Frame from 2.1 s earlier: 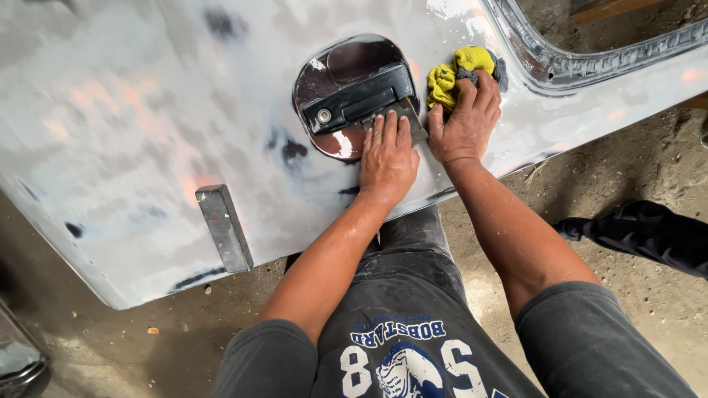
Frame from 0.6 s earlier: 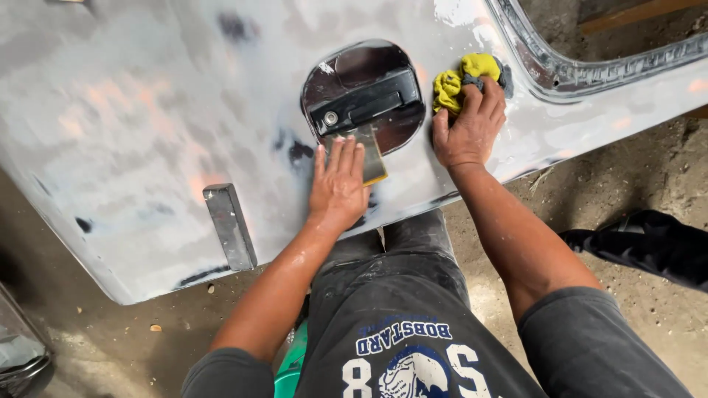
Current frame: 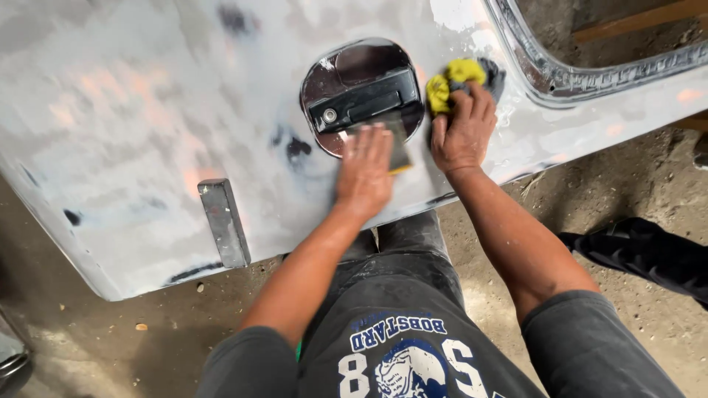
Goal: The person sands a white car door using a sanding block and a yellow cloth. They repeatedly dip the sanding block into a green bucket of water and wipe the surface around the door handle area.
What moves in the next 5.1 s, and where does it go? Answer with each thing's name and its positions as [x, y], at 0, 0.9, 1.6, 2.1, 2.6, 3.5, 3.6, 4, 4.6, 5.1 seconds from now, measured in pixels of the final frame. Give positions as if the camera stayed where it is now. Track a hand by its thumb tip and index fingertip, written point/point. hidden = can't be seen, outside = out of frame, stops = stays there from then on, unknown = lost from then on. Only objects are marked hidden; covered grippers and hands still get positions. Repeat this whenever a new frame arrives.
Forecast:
folded dark sandpaper with yellow backing: [383, 147] [374, 148] [376, 138] [372, 153] [358, 148] [351, 154] [357, 149] [354, 118] [325, 75] [315, 65]
crumpled yellow cloth: [460, 84] [446, 64] [445, 65] [447, 68] [446, 64] [444, 68] [446, 64] [445, 63] [442, 52] [438, 54]
left hand: [393, 175]/[385, 132] [390, 172]/[373, 134] [393, 166]/[376, 133] [380, 174]/[371, 138] [374, 169]/[360, 137] [353, 169]/[346, 143] [363, 159]/[353, 139] [343, 126]/[339, 116] [324, 84]/[320, 66] [326, 72]/[311, 50]
right hand: [441, 116]/[458, 92] [434, 100]/[439, 56] [430, 107]/[434, 58] [433, 102]/[440, 54] [432, 100]/[440, 52] [431, 103]/[437, 55] [429, 104]/[436, 54] [430, 103]/[438, 53] [422, 91]/[433, 44] [418, 92]/[432, 43]

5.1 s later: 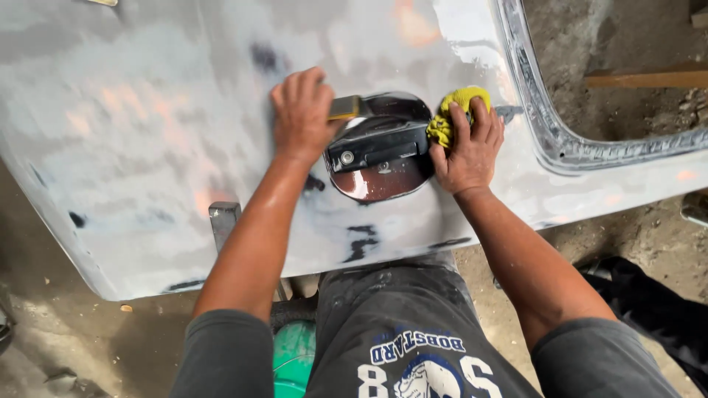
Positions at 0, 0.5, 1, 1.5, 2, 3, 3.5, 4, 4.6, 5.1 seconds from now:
folded dark sandpaper with yellow backing: [337, 109] [341, 104] [353, 104] [377, 105] [361, 101] [361, 103] [408, 86] [277, 122] [339, 109] [349, 103]
crumpled yellow cloth: [458, 114] [459, 112] [459, 111] [460, 114] [459, 112] [457, 113] [460, 113] [328, 118] [478, 116] [478, 116]
left hand: [348, 116]/[336, 97] [357, 116]/[329, 93] [364, 120]/[339, 91] [380, 120]/[366, 82] [366, 119]/[350, 79] [358, 119]/[347, 99] [396, 102]/[383, 81] [294, 133]/[258, 126] [343, 130]/[326, 108] [357, 123]/[336, 97]
right hand: [434, 145]/[454, 103] [433, 143]/[454, 103] [434, 144]/[454, 102] [434, 144]/[453, 101] [434, 145]/[452, 103] [432, 146]/[451, 104] [435, 144]/[453, 101] [329, 145]/[327, 118] [461, 142]/[475, 109] [451, 139]/[477, 106]

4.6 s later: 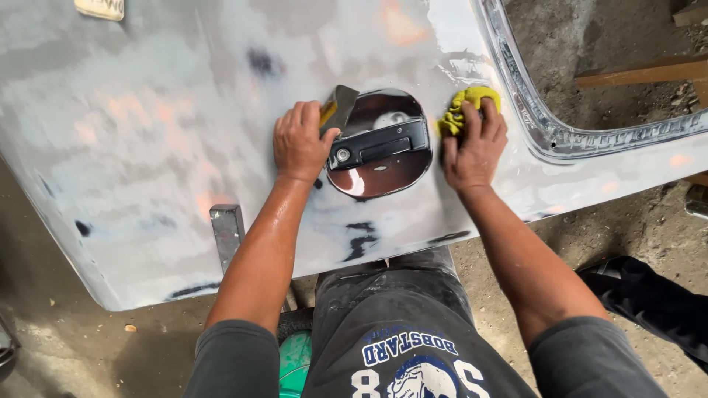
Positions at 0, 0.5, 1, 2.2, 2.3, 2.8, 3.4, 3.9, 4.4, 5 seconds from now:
folded dark sandpaper with yellow backing: [334, 111] [344, 105] [356, 95] [369, 91] [407, 85] [360, 103] [386, 104] [367, 106] [380, 108] [331, 119]
crumpled yellow cloth: [469, 111] [469, 111] [474, 108] [471, 111] [470, 111] [467, 111] [471, 111] [469, 110] [431, 125] [439, 122]
left hand: [339, 131]/[322, 109] [353, 123]/[331, 99] [361, 116]/[339, 90] [370, 116]/[345, 68] [400, 110]/[381, 58] [348, 126]/[333, 89] [401, 146]/[392, 112] [376, 131]/[380, 128] [396, 128]/[398, 123] [351, 145]/[351, 140]
right hand: [455, 138]/[466, 104] [445, 135]/[467, 101] [446, 136]/[467, 100] [446, 137]/[467, 101] [446, 139]/[465, 103] [444, 139]/[464, 103] [446, 138]/[465, 103] [448, 143]/[466, 107] [429, 161]/[428, 123] [430, 154]/[434, 112]

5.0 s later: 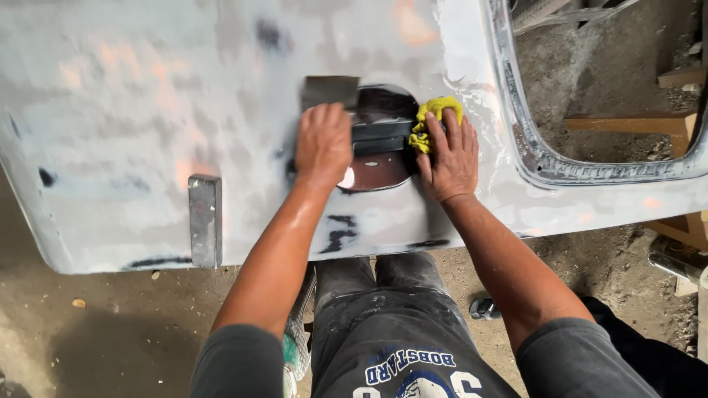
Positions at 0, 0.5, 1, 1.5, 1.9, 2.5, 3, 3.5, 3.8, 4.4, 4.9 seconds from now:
folded dark sandpaper with yellow backing: [330, 99] [335, 98] [326, 96] [325, 100] [334, 107] [362, 176] [354, 173] [314, 182] [293, 196] [290, 201] [287, 205]
crumpled yellow cloth: [436, 122] [435, 119] [433, 117] [435, 118] [435, 117] [435, 119] [433, 115] [435, 121] [381, 172] [374, 164] [469, 170]
left hand: [346, 129]/[346, 124] [357, 124]/[359, 118] [354, 120]/[355, 114] [342, 123]/[344, 121] [352, 127]/[354, 115] [383, 194]/[376, 164] [365, 189]/[363, 161] [321, 200]/[320, 171] [311, 222]/[302, 184] [300, 226]/[299, 191] [304, 235]/[296, 194]
right hand: [422, 153]/[432, 110] [420, 152]/[430, 109] [419, 154]/[428, 110] [420, 155]/[430, 111] [422, 155]/[431, 111] [422, 155]/[429, 112] [422, 153]/[429, 110] [422, 155]/[427, 120] [373, 198]/[374, 168] [361, 190]/[366, 163] [441, 195]/[462, 165]

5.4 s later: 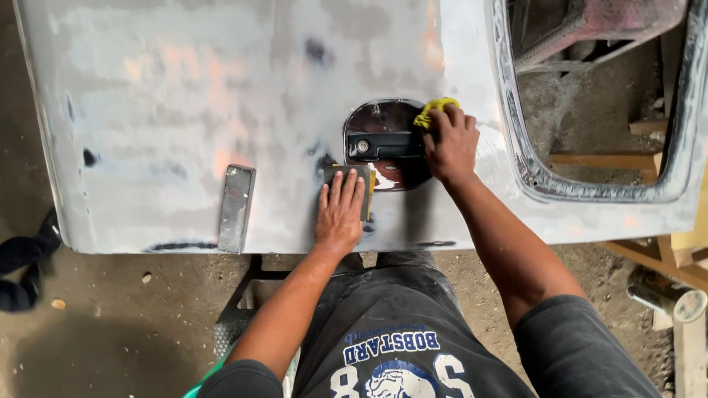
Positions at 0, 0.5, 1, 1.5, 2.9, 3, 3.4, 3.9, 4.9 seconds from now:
folded dark sandpaper with yellow backing: [348, 188] [355, 191] [354, 189] [406, 189] [412, 184] [415, 184] [430, 192] [459, 175] [461, 235]
crumpled yellow cloth: [437, 114] [318, 127] [428, 125] [465, 185] [468, 191] [468, 188] [468, 189] [514, 186] [514, 187]
left hand: [357, 217]/[359, 178] [364, 209]/[362, 174] [359, 217]/[363, 180] [410, 206]/[416, 181] [408, 197]/[415, 171] [423, 203]/[422, 173] [423, 214]/[438, 181] [443, 195]/[467, 168] [443, 254]/[472, 228]
right hand: [428, 134]/[435, 105] [320, 142]/[318, 127] [430, 149]/[424, 129] [456, 207]/[463, 185] [465, 216]/[466, 190] [466, 217]/[466, 189] [471, 219]/[468, 189] [506, 207]/[514, 181] [510, 209]/[515, 182]

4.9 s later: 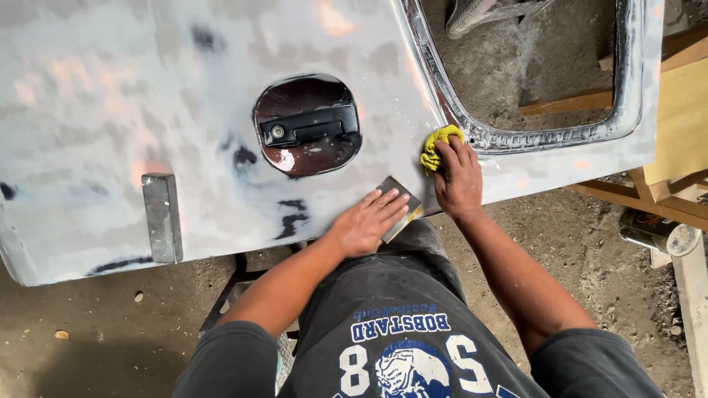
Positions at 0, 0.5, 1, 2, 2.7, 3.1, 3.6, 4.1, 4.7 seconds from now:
folded dark sandpaper with yellow backing: [395, 207] [392, 189] [384, 146] [307, 90] [296, 112] [311, 103] [309, 164] [321, 165] [318, 180]
crumpled yellow cloth: [441, 148] [441, 147] [441, 146] [439, 145] [438, 146] [438, 144] [411, 134] [364, 145] [364, 155]
left hand: [379, 230]/[405, 198] [375, 208]/[402, 183] [377, 166]/[398, 146] [313, 115]/[312, 80] [317, 129]/[307, 109] [340, 119]/[332, 87] [314, 176]/[314, 147] [320, 184]/[322, 157] [316, 206]/[306, 181]
right hand: [442, 172]/[440, 142] [439, 173]/[438, 143] [439, 173]/[439, 141] [436, 173]/[436, 141] [436, 169]/[436, 140] [435, 167]/[437, 139] [411, 161]/[409, 132] [374, 173]/[356, 147] [376, 177]/[367, 147]

